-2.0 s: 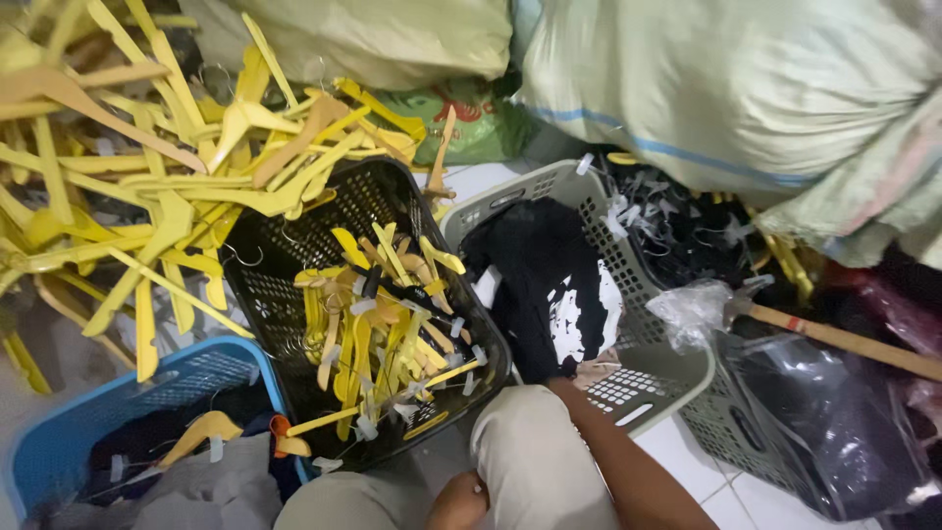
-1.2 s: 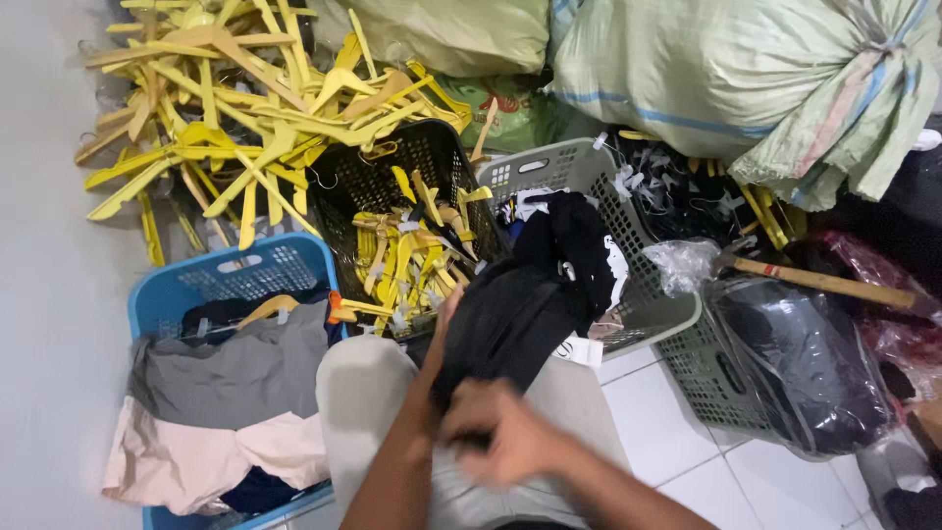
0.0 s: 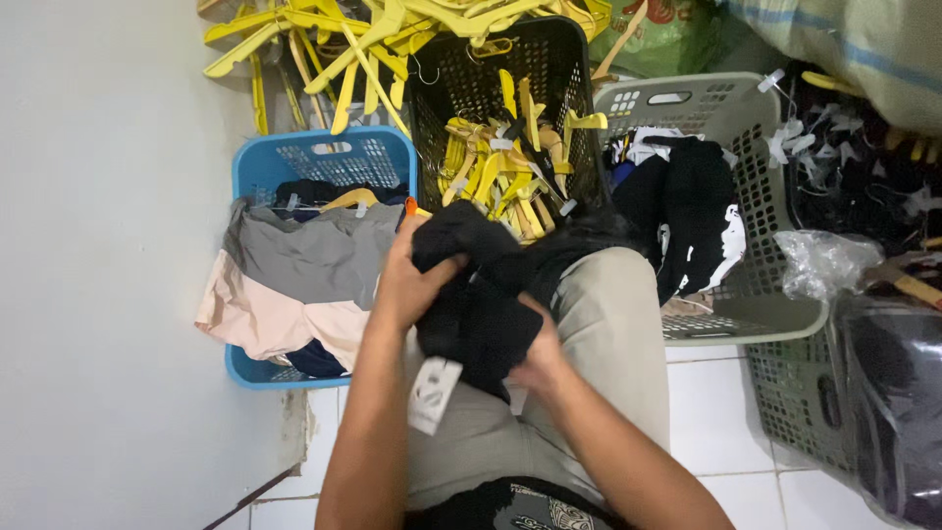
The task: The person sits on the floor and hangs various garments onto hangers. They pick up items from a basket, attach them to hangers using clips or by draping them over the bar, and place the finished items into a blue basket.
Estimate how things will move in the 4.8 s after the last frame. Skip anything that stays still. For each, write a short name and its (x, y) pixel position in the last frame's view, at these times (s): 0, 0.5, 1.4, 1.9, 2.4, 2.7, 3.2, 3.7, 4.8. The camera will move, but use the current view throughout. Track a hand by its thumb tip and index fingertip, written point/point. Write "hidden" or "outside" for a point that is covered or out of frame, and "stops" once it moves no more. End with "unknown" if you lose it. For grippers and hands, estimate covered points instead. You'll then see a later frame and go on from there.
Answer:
black shorts with white tag: (478, 294) (512, 269) (438, 273) (510, 270) (521, 309) (507, 326) (501, 309) (510, 310) (494, 313)
wire hanger with white clips: hidden hidden hidden hidden hidden hidden hidden (500, 154) (527, 287)
left hand: (456, 258)/(438, 226) (485, 276)/(488, 255) (362, 270)/(377, 263) (436, 303)/(446, 249) (511, 322)/(495, 322) (502, 338)/(501, 327) (510, 336)/(514, 329) (518, 318)/(514, 308) (491, 267)/(508, 267)
right hand: (515, 300)/(495, 292) (531, 288)/(534, 247) (499, 326)/(489, 308) (601, 249)/(586, 225) (556, 265)/(564, 256) (497, 281)/(505, 277) (494, 244)/(496, 238) (530, 216)/(519, 208) (586, 266)/(570, 278)

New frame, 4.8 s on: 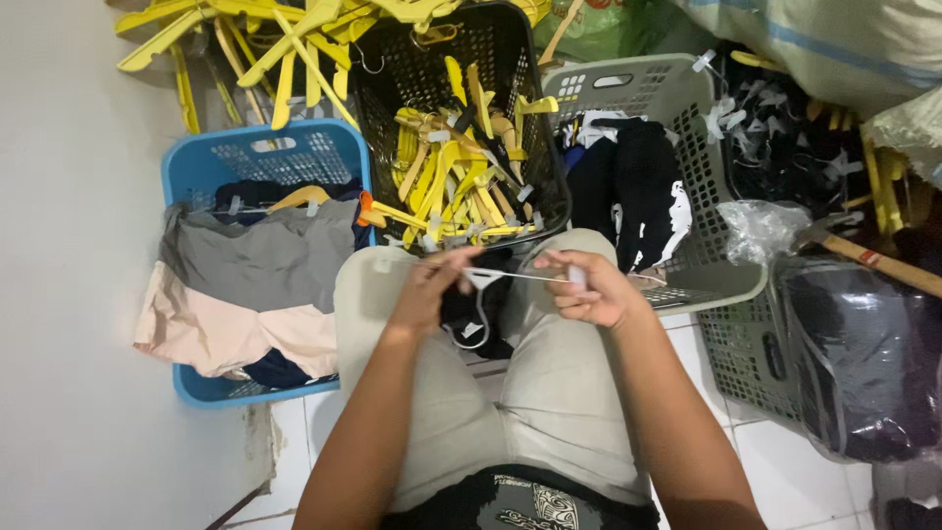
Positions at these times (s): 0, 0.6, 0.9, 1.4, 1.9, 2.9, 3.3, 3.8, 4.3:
wire hanger with white clips: (500, 278) (437, 260) (438, 260) (468, 249) (501, 254) (546, 257) (567, 274) (551, 251) (543, 255)
left hand: (463, 261)/(480, 260) (422, 237)/(448, 257) (432, 238)/(456, 260) (415, 245)/(423, 226) (435, 250)/(446, 239) (441, 275)/(435, 248) (447, 265)/(440, 264) stops
right hand: (557, 253)/(542, 266) (512, 269)/(515, 254) (498, 268)/(514, 232) (510, 267)/(502, 251) (535, 268)/(526, 261) (492, 249)/(483, 228) (478, 282)/(506, 298) (475, 245)/(478, 243) (459, 255)/(462, 255)

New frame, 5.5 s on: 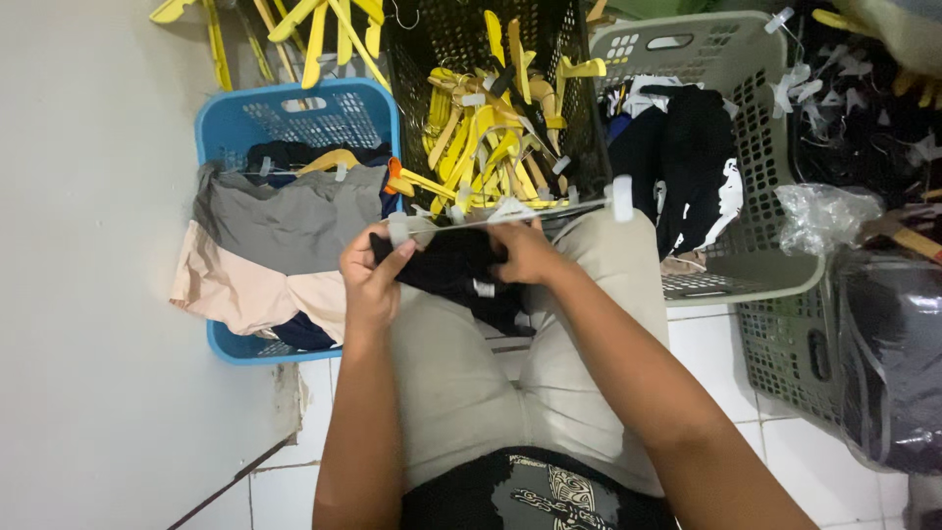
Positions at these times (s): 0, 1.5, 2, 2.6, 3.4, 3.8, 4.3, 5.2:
black shorts with white tag: (456, 274) (472, 269) (474, 269) (484, 253) (480, 268) (482, 270) (480, 276) (474, 283)
wire hanger with white clips: (511, 215) (443, 216) (452, 226) (451, 219) (427, 223) (426, 225) (431, 229) (463, 239)
left hand: (407, 248)/(400, 239) (357, 259)/(350, 248) (365, 278)/(358, 265) (496, 280)/(497, 269) (524, 200)/(520, 188) (521, 196)/(517, 189) (535, 221)/(532, 202) (460, 213)/(448, 230)
right hand: (502, 273)/(482, 230) (560, 214)/(549, 218) (558, 216)/(548, 213) (555, 216)/(545, 212) (550, 220)/(543, 215) (550, 221)/(545, 212) (543, 221)/(537, 207) (535, 247)/(529, 229)

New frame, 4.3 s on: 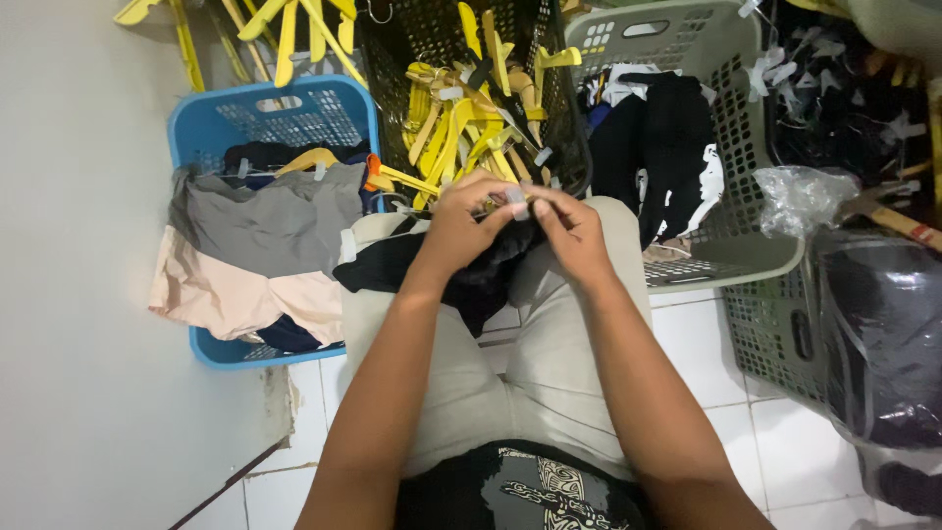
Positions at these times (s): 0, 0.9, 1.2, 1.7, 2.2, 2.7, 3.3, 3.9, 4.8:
black shorts with white tag: (464, 268) (468, 271) (495, 245) (524, 195) (560, 194) (282, 173) (296, 300) (280, 270) (271, 258)
wire hanger with white clips: (415, 221) (450, 231) (481, 186) (489, 124) (619, 86) (416, 104) (301, 246) (241, 177) hidden
left hand: (519, 212)/(516, 192) (445, 205)/(434, 222) (411, 200)/(363, 185) (516, 280)/(501, 241) (473, 217)/(486, 218) (58, 166)/(54, 134) (389, 374)/(350, 351) (385, 343)/(349, 338) (413, 291)/(397, 272)
right hand: (529, 212)/(523, 197) (523, 238)/(517, 220) (576, 206)/(573, 188) (627, 191)/(612, 158) (688, 190)/(676, 159) (525, 204)/(507, 166) (392, 269)/(380, 250) (338, 195)/(355, 152) (486, 283)/(491, 274)

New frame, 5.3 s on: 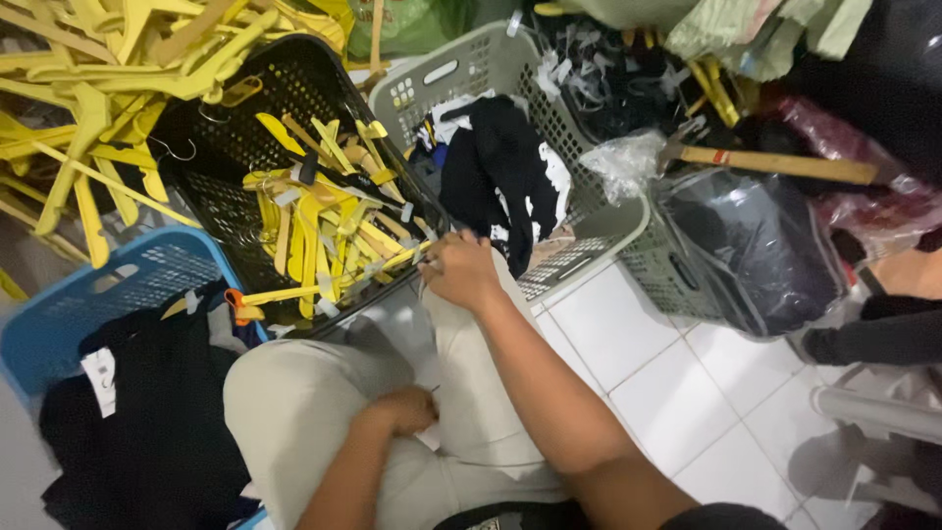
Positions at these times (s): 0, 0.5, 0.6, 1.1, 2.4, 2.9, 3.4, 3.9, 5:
black garment with white print: (503, 174) (503, 174) (503, 174) (487, 169) (310, 297) (329, 368) (344, 347) (340, 355) (387, 329)
left hand: (432, 388)/(433, 380) (417, 389)/(421, 386) (415, 386)/(419, 384) (417, 382)/(421, 382) (353, 317)/(333, 289) (261, 324)/(270, 311) (319, 318)/(303, 303) (380, 342)/(377, 318) (372, 358)/(375, 322)
right hand: (421, 270)/(429, 261) (447, 224)/(461, 229) (461, 237)/(477, 236) (489, 242)/(494, 247) (367, 349)/(358, 256) (366, 339)/(372, 343) (382, 330)/(381, 335) (387, 332)/(362, 286) (428, 274)/(427, 266)

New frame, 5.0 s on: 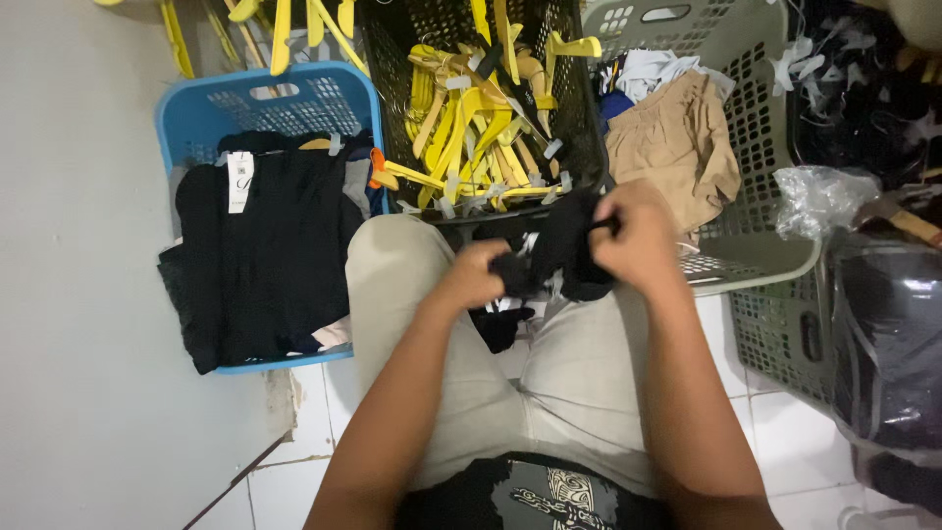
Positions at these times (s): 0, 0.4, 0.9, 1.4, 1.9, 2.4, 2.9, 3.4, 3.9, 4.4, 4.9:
black garment with white print: (545, 265) (504, 286) (495, 288) (498, 293) (494, 287) (508, 290) (519, 302) (519, 302) (519, 302) (519, 302) (514, 289)
wire hanger with white clips: hidden hidden (455, 237) (457, 235) (477, 210) (564, 215) (528, 212) (549, 205) (557, 182) (536, 192) (578, 190)
left hand: (496, 283)/(511, 252) (503, 324)/(503, 319) (508, 334)/(500, 336) (509, 337)/(498, 341) (506, 306)/(520, 282) (473, 245)/(480, 238) (513, 241)/(504, 220) (525, 247)/(512, 243) (489, 221)/(483, 218) (478, 215)/(471, 205) (493, 239)/(485, 211)
right hand: (601, 232)/(606, 224) (488, 231)/(499, 232) (488, 242)/(489, 214) (483, 228)/(494, 220) (470, 205)/(477, 205) (567, 181)/(569, 204) (507, 234)/(510, 219) (528, 199)/(526, 184) (529, 182)/(561, 162) (533, 195)/(542, 153) (518, 202)/(516, 185)

